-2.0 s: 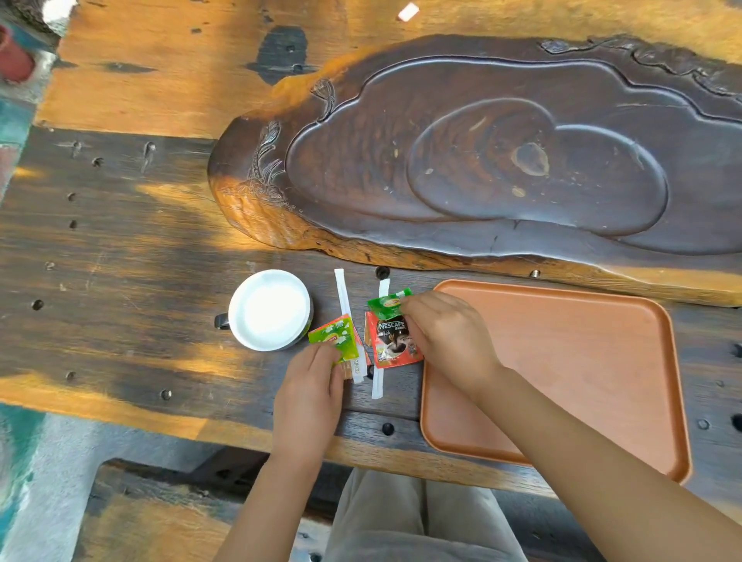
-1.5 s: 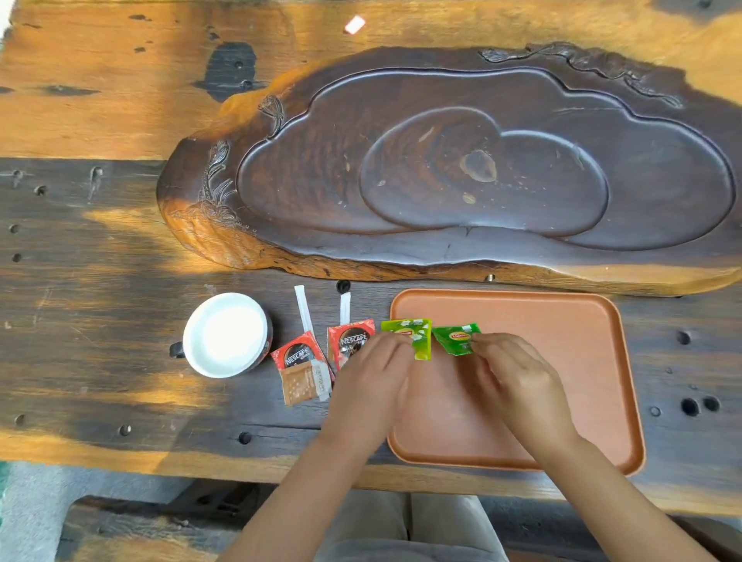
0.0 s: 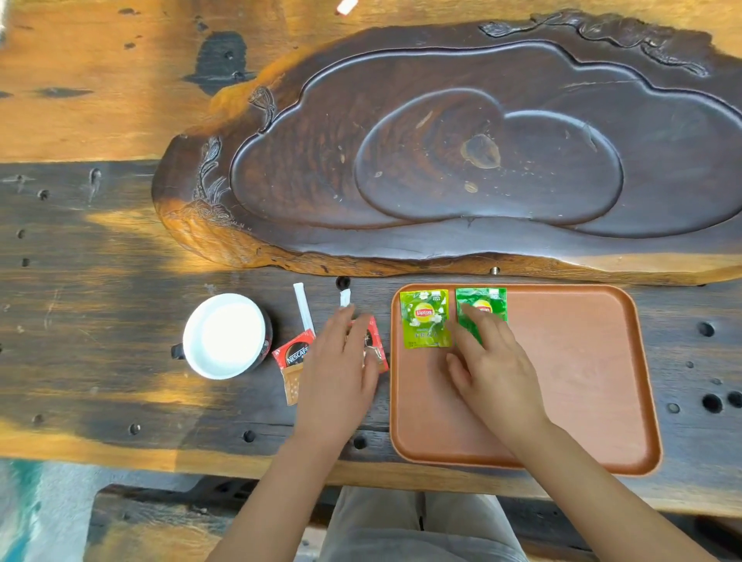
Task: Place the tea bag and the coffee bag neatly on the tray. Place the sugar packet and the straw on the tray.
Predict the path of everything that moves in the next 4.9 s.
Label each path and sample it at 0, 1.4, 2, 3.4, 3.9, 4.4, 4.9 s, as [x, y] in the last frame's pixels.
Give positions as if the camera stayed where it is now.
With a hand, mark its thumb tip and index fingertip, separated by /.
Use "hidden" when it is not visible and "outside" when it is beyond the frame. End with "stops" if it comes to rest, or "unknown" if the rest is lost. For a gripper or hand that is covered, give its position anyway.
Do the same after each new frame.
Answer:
red Nescafe coffee sachet: [297, 353] [336, 378] [431, 401] [427, 383] stops
red Nescafe coffee sachet: [374, 345] [427, 373] [484, 398] [487, 380] stops
brown sugar packet: [294, 385] [294, 385] [294, 385] [294, 385] [300, 436] [303, 429] [434, 449]
brown sugar packet: hidden [350, 342] [350, 342] [350, 342] [347, 342] [347, 350] [485, 437]
left hand: [366, 349]/[366, 316] [317, 359]/[336, 344] [414, 391]/[419, 370] [407, 406]/[414, 375] [318, 455]/[297, 419] [306, 442]/[306, 436] [423, 448]/[423, 448]
right hand: [458, 352]/[454, 325] [444, 357]/[432, 347] [505, 399]/[503, 366] [475, 396]/[475, 367] [376, 372]/[364, 343] [375, 367]/[361, 358] [502, 445]/[501, 445]

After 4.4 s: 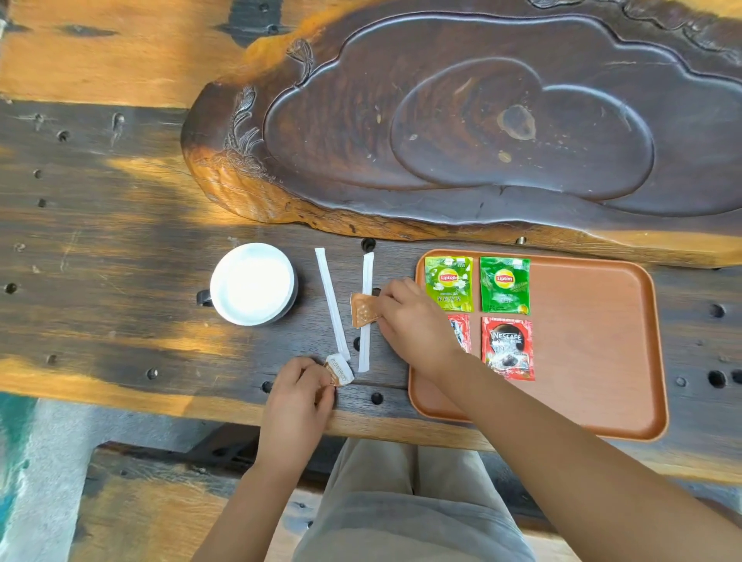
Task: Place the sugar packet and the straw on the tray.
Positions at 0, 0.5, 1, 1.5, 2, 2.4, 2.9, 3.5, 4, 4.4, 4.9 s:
brown sugar packet: [334, 372] [456, 395] [453, 395] [451, 394] [459, 391] stops
brown sugar packet: [369, 309] [504, 395] [511, 401] [510, 399] [516, 403] stops
white paper-wrapped straw: [332, 304] [332, 304] [332, 304] [332, 304] [332, 304] [332, 302] [332, 298] [530, 311] [581, 331] [571, 332] [560, 345]
white paper-wrapped straw: [365, 324] [365, 324] [365, 324] [365, 324] [365, 324] [365, 307] [370, 297] [603, 334] [609, 343] stops
left hand: [324, 395]/[327, 388] [443, 403]/[443, 403] [461, 447]/[459, 413] [457, 448]/[458, 412] [354, 342]/[343, 319] [343, 330]/[326, 320] [323, 324]/[332, 332] [525, 342]/[536, 345] [566, 352]/[564, 353] [572, 372]/[577, 309] [564, 402]/[560, 336]
right hand: [396, 328]/[384, 317] [521, 402]/[519, 403] [518, 436]/[507, 408] [513, 442]/[502, 413] [426, 356]/[421, 336] [362, 322]/[377, 314] [383, 317]/[384, 329] [599, 354]/[607, 364] [644, 360]/[635, 350] [613, 371]/[603, 322] [610, 373]/[603, 328]

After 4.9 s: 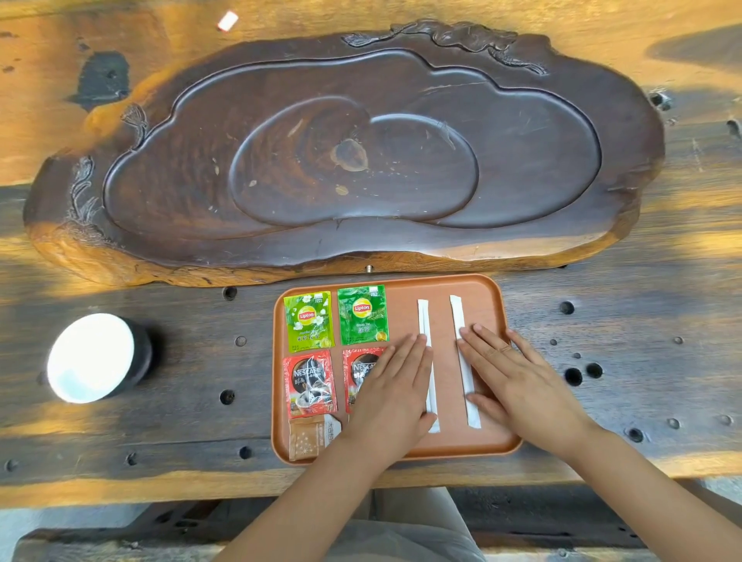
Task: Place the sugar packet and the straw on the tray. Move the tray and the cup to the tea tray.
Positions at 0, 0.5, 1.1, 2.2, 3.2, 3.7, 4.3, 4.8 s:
white paper-wrapped straw: [429, 365] [428, 362] [366, 142] stops
white paper-wrapped straw: [465, 362] [465, 362] [401, 140] stops
brown plastic tray: [394, 369] [394, 369] [394, 369] [352, 321] [332, 142] stops
left hand: [431, 425]/[423, 357] [428, 411]/[423, 346] [297, 370]/[290, 346] [199, 354]/[211, 313] [215, 173]/[231, 147] [215, 171]/[227, 147] [201, 194]/[210, 183] [149, 326]/[161, 313]
right hand: [467, 389]/[465, 342] [467, 390]/[465, 343] [497, 367]/[515, 326] [499, 328]/[481, 284] [452, 138]/[435, 112] [452, 141]/[439, 116] [436, 161]/[444, 147] [299, 325]/[299, 308]

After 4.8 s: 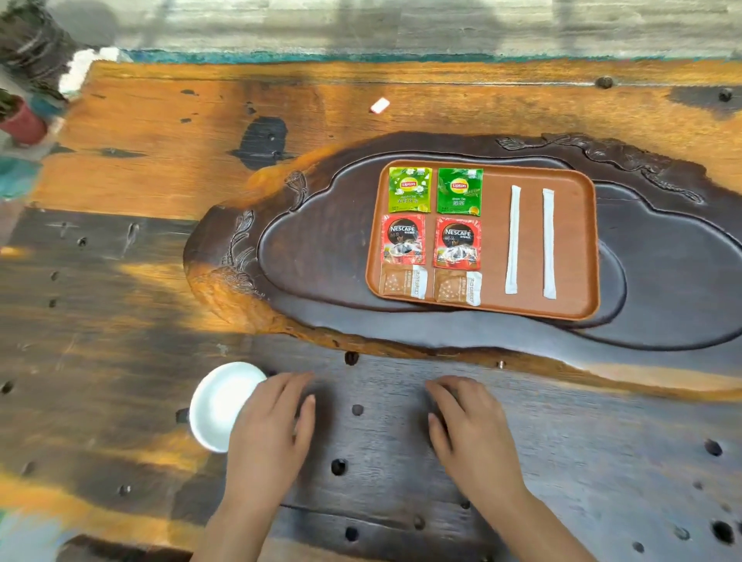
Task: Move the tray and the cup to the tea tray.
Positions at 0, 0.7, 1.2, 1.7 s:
cup with white interior and dark handle: [227, 407] [234, 407] [254, 388] [287, 280]
left hand: [308, 396]/[309, 379] [192, 418]/[203, 403] [206, 415]/[217, 417] [238, 288]/[245, 288]
right hand: [436, 415]/[429, 393] [402, 410]/[401, 379] [392, 417]/[388, 379] [394, 422]/[385, 380]

